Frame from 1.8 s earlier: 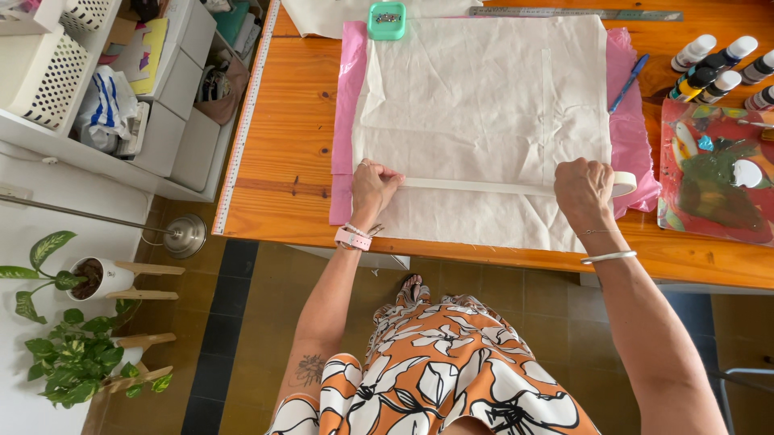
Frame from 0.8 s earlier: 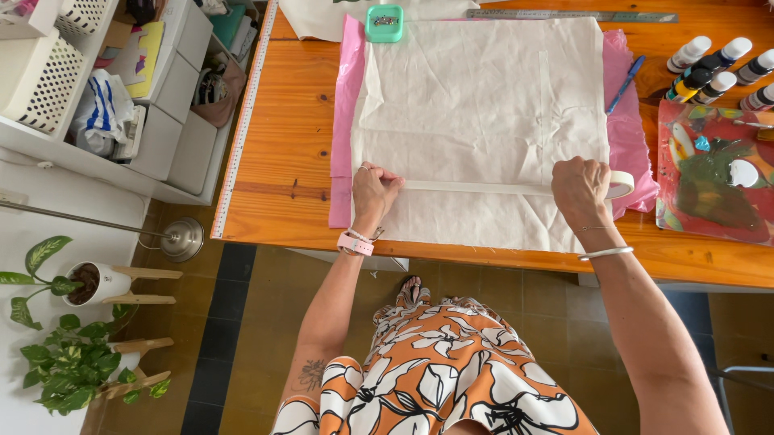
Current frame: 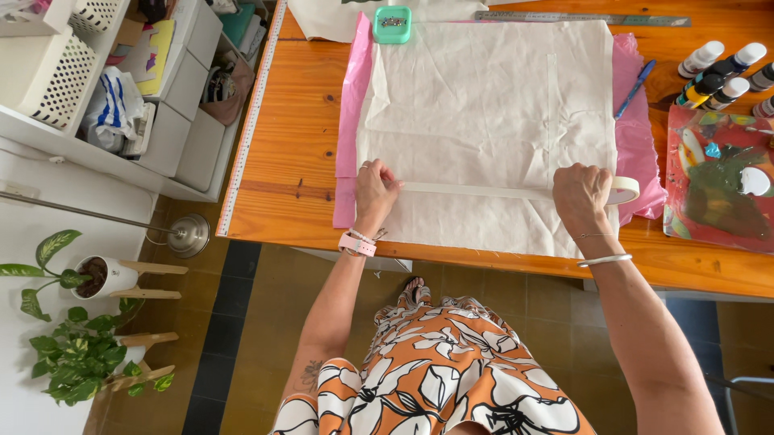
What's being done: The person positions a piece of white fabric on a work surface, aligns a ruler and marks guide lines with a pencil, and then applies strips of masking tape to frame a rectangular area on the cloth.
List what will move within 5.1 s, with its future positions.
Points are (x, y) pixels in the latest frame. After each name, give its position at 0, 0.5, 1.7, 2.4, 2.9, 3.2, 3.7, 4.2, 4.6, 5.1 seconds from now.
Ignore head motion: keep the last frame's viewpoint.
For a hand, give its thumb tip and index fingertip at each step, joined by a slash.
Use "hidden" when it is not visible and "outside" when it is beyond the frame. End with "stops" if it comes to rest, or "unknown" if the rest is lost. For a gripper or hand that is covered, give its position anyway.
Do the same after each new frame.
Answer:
roll of masking tape: (623, 191) (620, 190) (625, 190) (624, 211) (641, 189) (565, 173) hidden hidden hidden (632, 44)
left hand: (403, 186)/(390, 180) (561, 234)/(556, 197) (548, 209)/(560, 207) (538, 212)/(549, 208) (530, 208)/(558, 194) (552, 145)/(555, 141) (518, 110)/(517, 101) (442, 36)/(440, 33) (427, 46)/(423, 45) (427, 52)/(423, 53)
right hand: (574, 186)/(569, 195) (571, 182)/(564, 192) (575, 184)/(570, 190) (569, 203)/(571, 197) (603, 185)/(603, 189) (572, 157)/(573, 152) (536, 129)/(550, 92) (555, 49)/(549, 48) (581, 47)/(578, 46) (583, 48)/(576, 54)

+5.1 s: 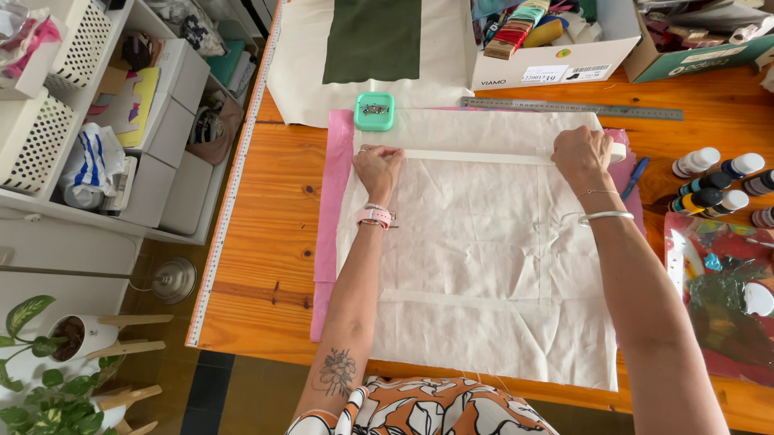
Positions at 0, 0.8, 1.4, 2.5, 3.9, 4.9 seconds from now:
roll of masking tape: (616, 152) (613, 151) (612, 151) (607, 151) (598, 149) (610, 167)
left hand: (401, 153)/(397, 153) (401, 154)/(399, 153) (403, 155)/(401, 155) (401, 158)/(391, 146) (413, 171)/(388, 151) (537, 186)/(546, 174)

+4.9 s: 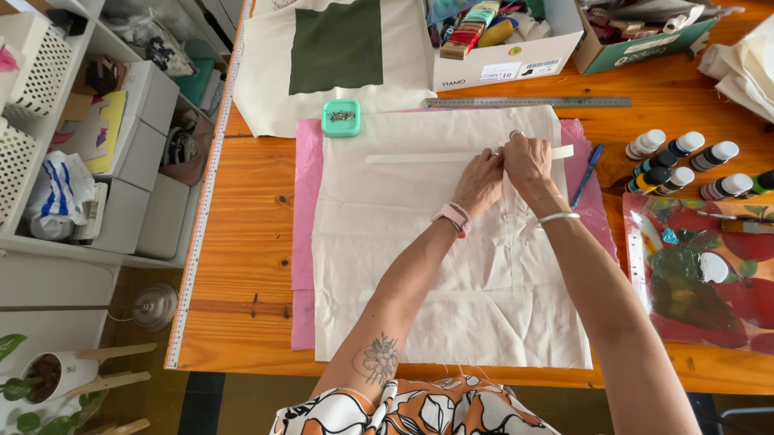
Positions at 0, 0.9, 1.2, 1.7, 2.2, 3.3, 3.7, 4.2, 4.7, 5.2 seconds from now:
roll of masking tape: (561, 152) (589, 174) (553, 162) (563, 163) (406, 198) hidden hidden hidden hidden hidden
left hand: (496, 176)/(504, 164) (518, 179)/(506, 150) (494, 179)/(489, 152) (379, 168)/(351, 151) (412, 167)/(407, 161) (367, 159)/(365, 156) stops
right hand: (517, 152)/(518, 153) (542, 153)/(543, 161) (519, 151)/(519, 146) (529, 138)/(531, 138) (411, 179)/(408, 164) (332, 292)/(345, 263) (336, 295)/(341, 277) (346, 292)/(350, 288) (352, 303)/(353, 297) (344, 306)/(347, 308)

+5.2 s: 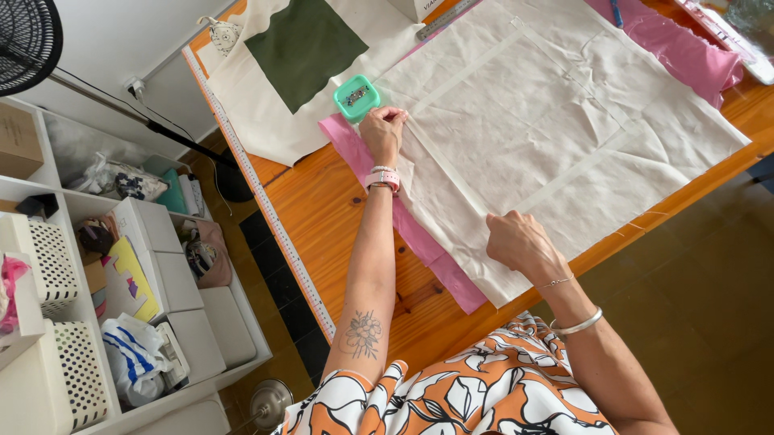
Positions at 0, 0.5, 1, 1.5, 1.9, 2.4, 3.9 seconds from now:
left hand: (406, 114)/(403, 112) (405, 114)/(402, 112) (404, 115)/(398, 107) (425, 135)/(406, 111) (433, 140)/(396, 107) (453, 166)/(412, 117) (493, 220)/(445, 159)

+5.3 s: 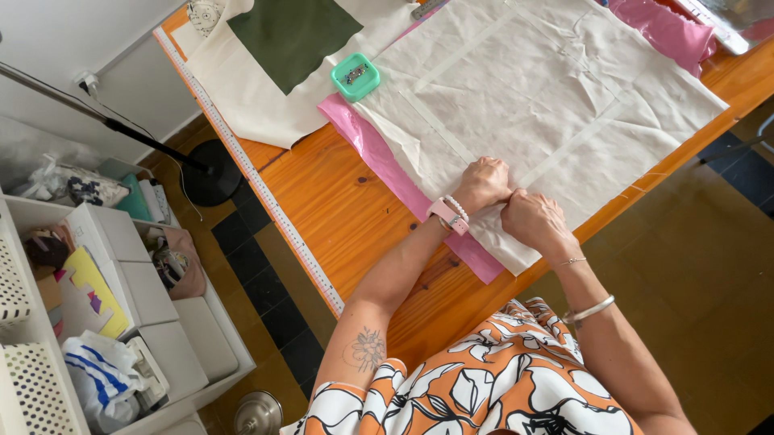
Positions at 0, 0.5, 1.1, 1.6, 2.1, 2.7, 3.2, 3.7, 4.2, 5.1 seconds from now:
roll of masking tape: hidden hidden (551, 206) (606, 132) outside outside stops
left hand: (507, 186)/(503, 185) (510, 193)/(501, 189) (531, 166)/(535, 163) (585, 102)/(590, 96) (616, 17)/outside (544, 45)/(536, 16) (545, 30)/(528, 5) (559, 63)/(524, 16) (534, 29)/outside (533, 29)/(529, 35)
right hand: (504, 213)/(519, 213) (510, 219)/(513, 211) (554, 190)/(540, 169) (611, 139)/(616, 93) outside (568, 62)/(559, 32) (634, 115)/(621, 79) (601, 71)/(595, 55) (614, 77)/(607, 62) (552, 33)/(546, 41)

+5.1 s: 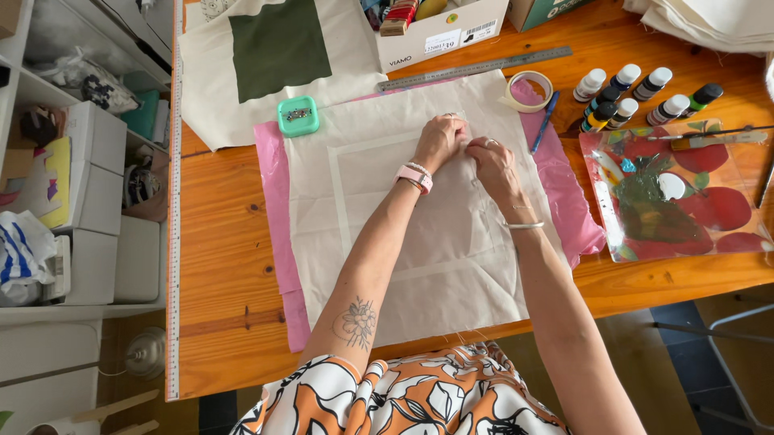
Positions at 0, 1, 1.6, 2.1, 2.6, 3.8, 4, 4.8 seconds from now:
left hand: (467, 137)/(461, 141) (461, 156)/(445, 126) (373, 165)/(351, 138) (368, 196)/(344, 166) (345, 254)/(338, 223) (354, 326)/(339, 285) (355, 327)/(338, 287) (390, 182)/(376, 145)
right hand: (471, 150)/(465, 154) (477, 214)/(472, 199) (433, 145)/(441, 122) (446, 158)/(459, 131) (369, 197)/(363, 166) (416, 267)/(423, 237) (479, 262)/(498, 233) (432, 175)/(444, 143)

